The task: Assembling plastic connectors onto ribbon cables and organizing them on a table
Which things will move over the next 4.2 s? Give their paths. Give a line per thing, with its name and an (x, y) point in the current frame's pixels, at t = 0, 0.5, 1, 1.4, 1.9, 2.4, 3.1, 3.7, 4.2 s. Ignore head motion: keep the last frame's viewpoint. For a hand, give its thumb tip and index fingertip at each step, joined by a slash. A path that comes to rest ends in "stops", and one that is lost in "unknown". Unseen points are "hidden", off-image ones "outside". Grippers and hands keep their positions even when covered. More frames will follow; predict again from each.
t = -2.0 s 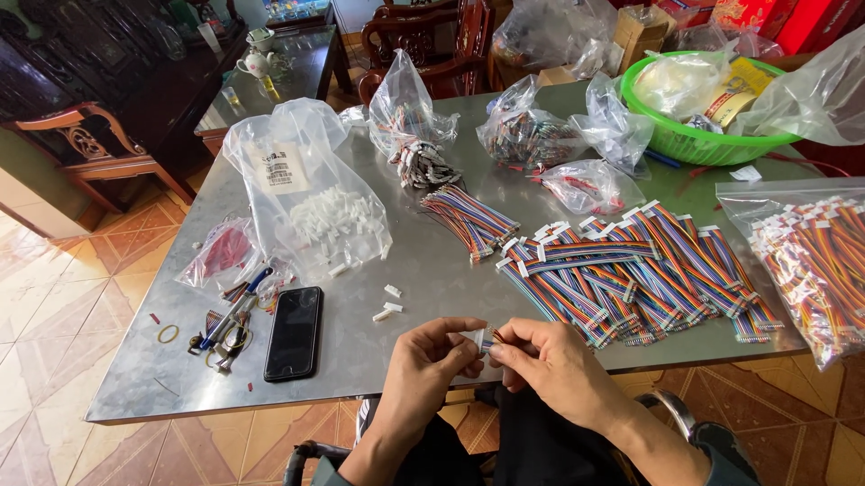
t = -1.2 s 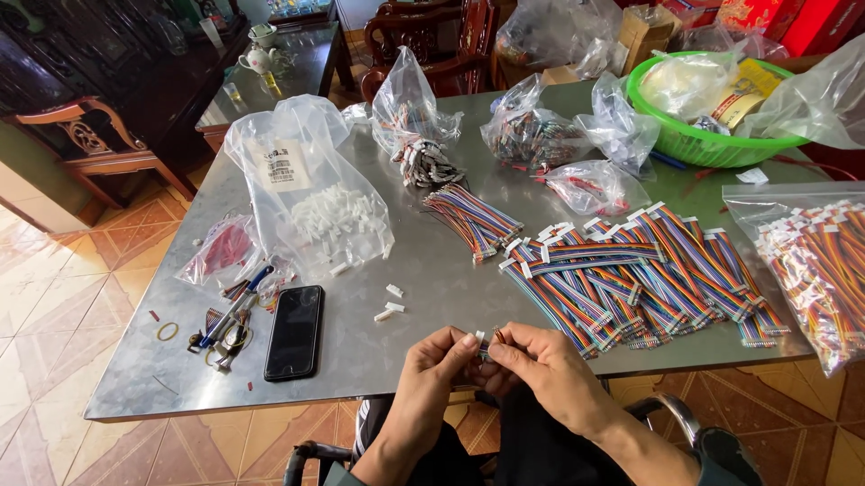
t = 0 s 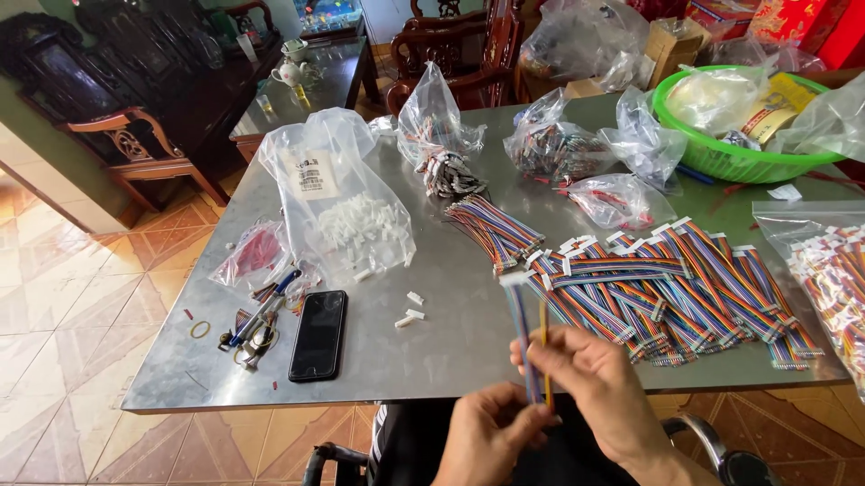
rainbow ribbon cable with white connector: (530, 343) (513, 331) (514, 333) (534, 373) (537, 422) (558, 433) (566, 431) stops
left hand: (549, 406)/(552, 411) (530, 389)/(521, 405) (528, 397)/(504, 415) (547, 442)/(526, 451) (524, 364)/(514, 367) (516, 360)/(508, 368) (491, 368)/(495, 358) (495, 357)/(498, 349) (501, 361)/(505, 351)
right hand: (530, 350)/(516, 346) (514, 381)/(516, 387) (518, 372)/(517, 380) (540, 335)/(540, 340) (511, 372)/(526, 392) (521, 369)/(526, 385) (534, 357)/(529, 368) (521, 370)/(530, 387) (530, 366)/(533, 385)

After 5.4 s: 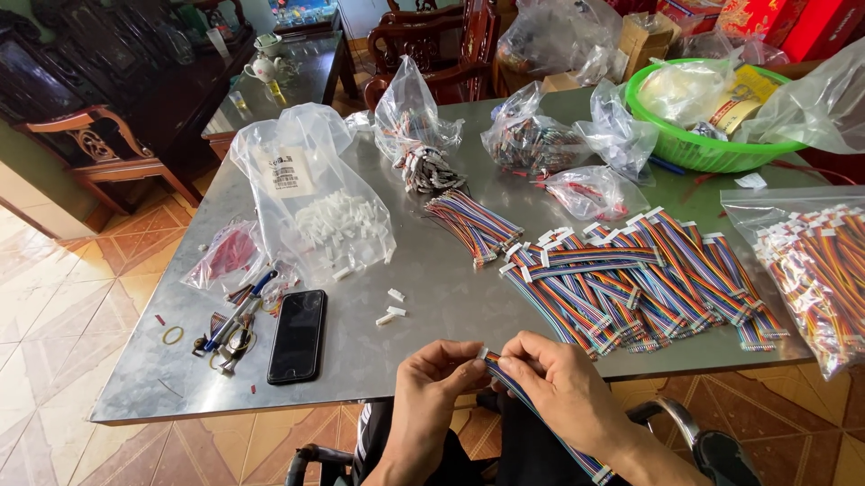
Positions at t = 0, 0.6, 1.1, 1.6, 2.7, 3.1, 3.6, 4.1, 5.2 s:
rainbow ribbon cable with white connector: (539, 412) (537, 411) (563, 325) (589, 312) (591, 318) stops
rainbow ribbon cable: hidden hidden hidden hidden (494, 280) (499, 302) (518, 318) (533, 346) (523, 415)
small bundle of rainbow ribbon cables: (473, 224) (473, 224) (474, 217) (459, 233) (449, 250) stops
left hand: (483, 362)/(483, 351) (484, 357)/(483, 350) (513, 269)/(499, 221) (490, 267)/(462, 261) (487, 340)/(488, 345) (498, 358)/(496, 367) (505, 383)/(504, 392) (515, 409)/(505, 417) (502, 361)/(493, 370)
right hand: (501, 361)/(508, 381) (495, 360)/(504, 374) (545, 306)/(545, 287) (570, 299)/(569, 288) (493, 338)/(488, 335) (503, 348)/(500, 357) (496, 360)/(491, 359) (518, 332)/(515, 333) (488, 373)/(492, 389)

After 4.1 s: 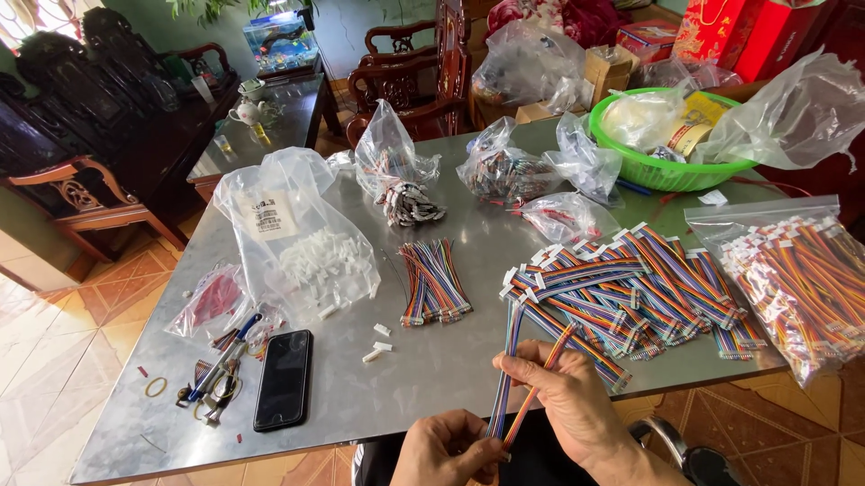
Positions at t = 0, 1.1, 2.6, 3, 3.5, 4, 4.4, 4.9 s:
rainbow ribbon cable: (518, 374) (511, 447) (528, 393) (522, 389) (510, 387) stops
small white plastic connector: (372, 355) (372, 355) (452, 380) (461, 374) (463, 370) (466, 373) (470, 377) (472, 380)
left hand: (505, 440)/(495, 450) (487, 392)/(479, 402) (456, 381)/(460, 375) (460, 374)/(465, 377) (459, 368)/(467, 357) (462, 370)/(471, 358) (466, 377)/(475, 362) (468, 388)/(477, 365)
right hand: (502, 361)/(500, 363) (474, 405)/(479, 422) (492, 375)/(507, 393) (492, 375)/(495, 391) (484, 384)/(484, 396) (486, 383)/(492, 400) (489, 388)/(501, 408) (492, 387)/(496, 404)

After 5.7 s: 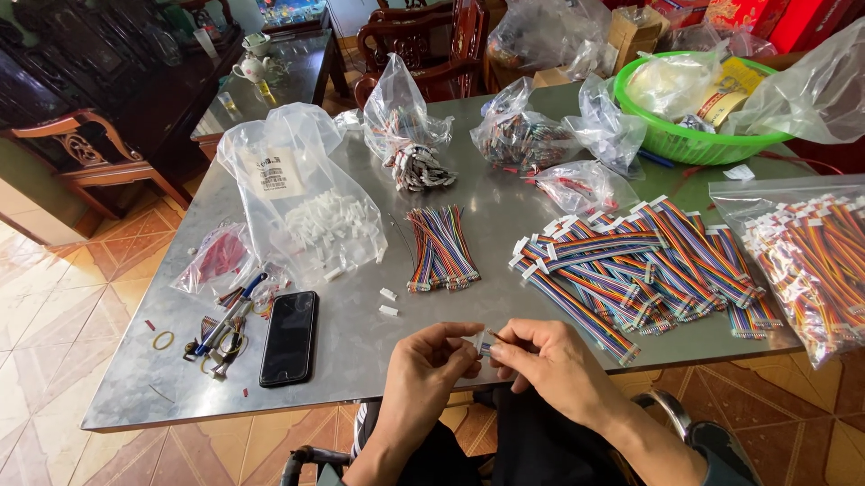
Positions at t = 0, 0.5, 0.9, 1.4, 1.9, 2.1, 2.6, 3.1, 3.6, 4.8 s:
rainbow ribbon cable: (503, 350) (503, 350) (490, 351) (488, 353) (487, 352) (487, 349) (478, 324) (508, 371) (520, 413) (536, 410)
small white plastic connector: (482, 342) (482, 341) (478, 339) (479, 341) (477, 339) (479, 335) (454, 262) (489, 310) (470, 359) (480, 346)
left hand: (473, 350)/(485, 331) (477, 347)/(486, 330) (474, 339)/(476, 357) (475, 340)/(474, 360) (471, 337)/(468, 359) (473, 338)/(475, 358) (506, 377)/(498, 394) (538, 434)/(528, 444) (479, 342)/(482, 355) (473, 348)/(480, 341)
right hand: (492, 348)/(492, 366) (490, 354)/(496, 370) (484, 350)/(483, 372) (484, 349)/(481, 368) (481, 356)/(484, 375) (481, 353)/(469, 359) (491, 367)/(492, 377) (503, 329)/(502, 336) (484, 362)/(490, 377) (500, 350)/(499, 366)

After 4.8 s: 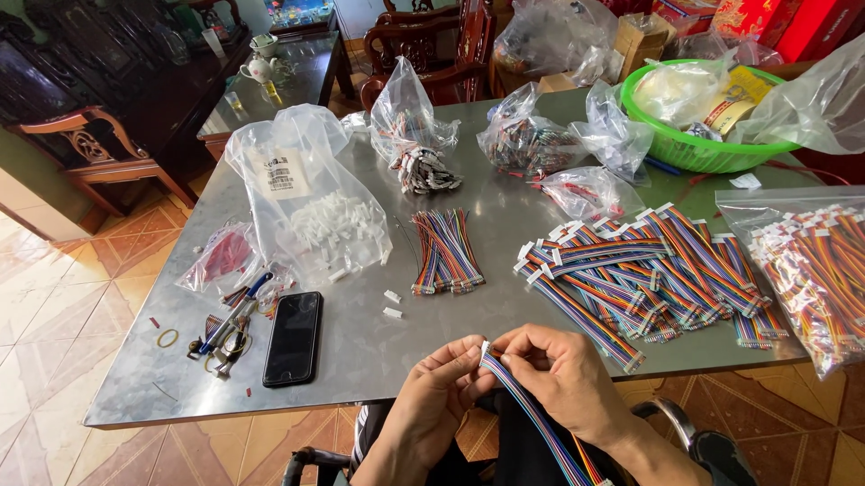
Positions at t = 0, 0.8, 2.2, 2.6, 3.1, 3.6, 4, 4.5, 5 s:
rainbow ribbon cable: (539, 416) (548, 421) (527, 388) (528, 373) (583, 317) stops
rainbow ribbon cable: hidden hidden hidden hidden hidden (430, 243) (516, 313) (490, 305) (492, 310)
small white plastic connector: (484, 351) (491, 351) (488, 353) (495, 349) (534, 281) stops
left hand: (477, 353)/(484, 345) (492, 359)/(489, 350) (486, 357)/(483, 354) (491, 350)/(489, 345) (489, 272)/(468, 263) (417, 260)/(424, 239) (504, 367)/(482, 354) (489, 358)/(487, 368) (490, 360)/(488, 369)
right hand: (505, 355)/(503, 371) (513, 356)/(519, 375) (496, 356)/(494, 368) (501, 350)/(501, 362) (555, 318)/(561, 294) (556, 313)/(562, 296) (501, 323)/(518, 340) (532, 318)/(520, 347) (498, 352)/(493, 361)

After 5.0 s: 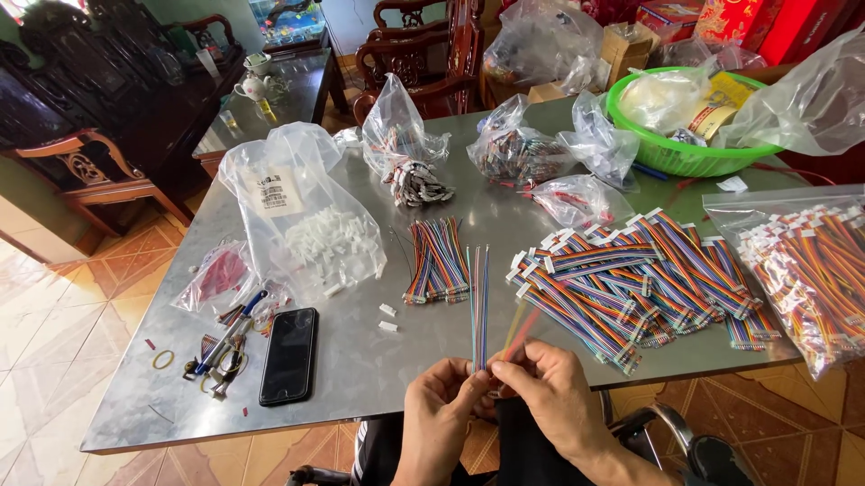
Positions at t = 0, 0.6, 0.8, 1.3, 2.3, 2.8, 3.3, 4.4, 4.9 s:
rainbow ribbon cable: (487, 321) (506, 326) (509, 330) (522, 363) (526, 423) (527, 409) (534, 390) (517, 368) (515, 366)
small white plastic connector: (388, 327) (388, 327) (388, 327) (388, 327) (388, 327) (388, 327) hidden (472, 351) (476, 355)
left hand: (487, 371)/(484, 381) (490, 384)/(490, 393) (491, 388)/(491, 398) (509, 421)/(504, 426) (494, 362)/(488, 371) (478, 357)/(476, 363) (389, 332)/(385, 332) (467, 352)/(475, 339) (471, 355)/(479, 344)
right hand: (494, 364)/(489, 372) (484, 371)/(479, 377) (481, 374)/(483, 377) (510, 329)/(519, 335) (482, 378)/(486, 389) (483, 363)/(498, 384) (496, 354)/(505, 374) (495, 362)/(490, 370) (495, 364)/(495, 376)

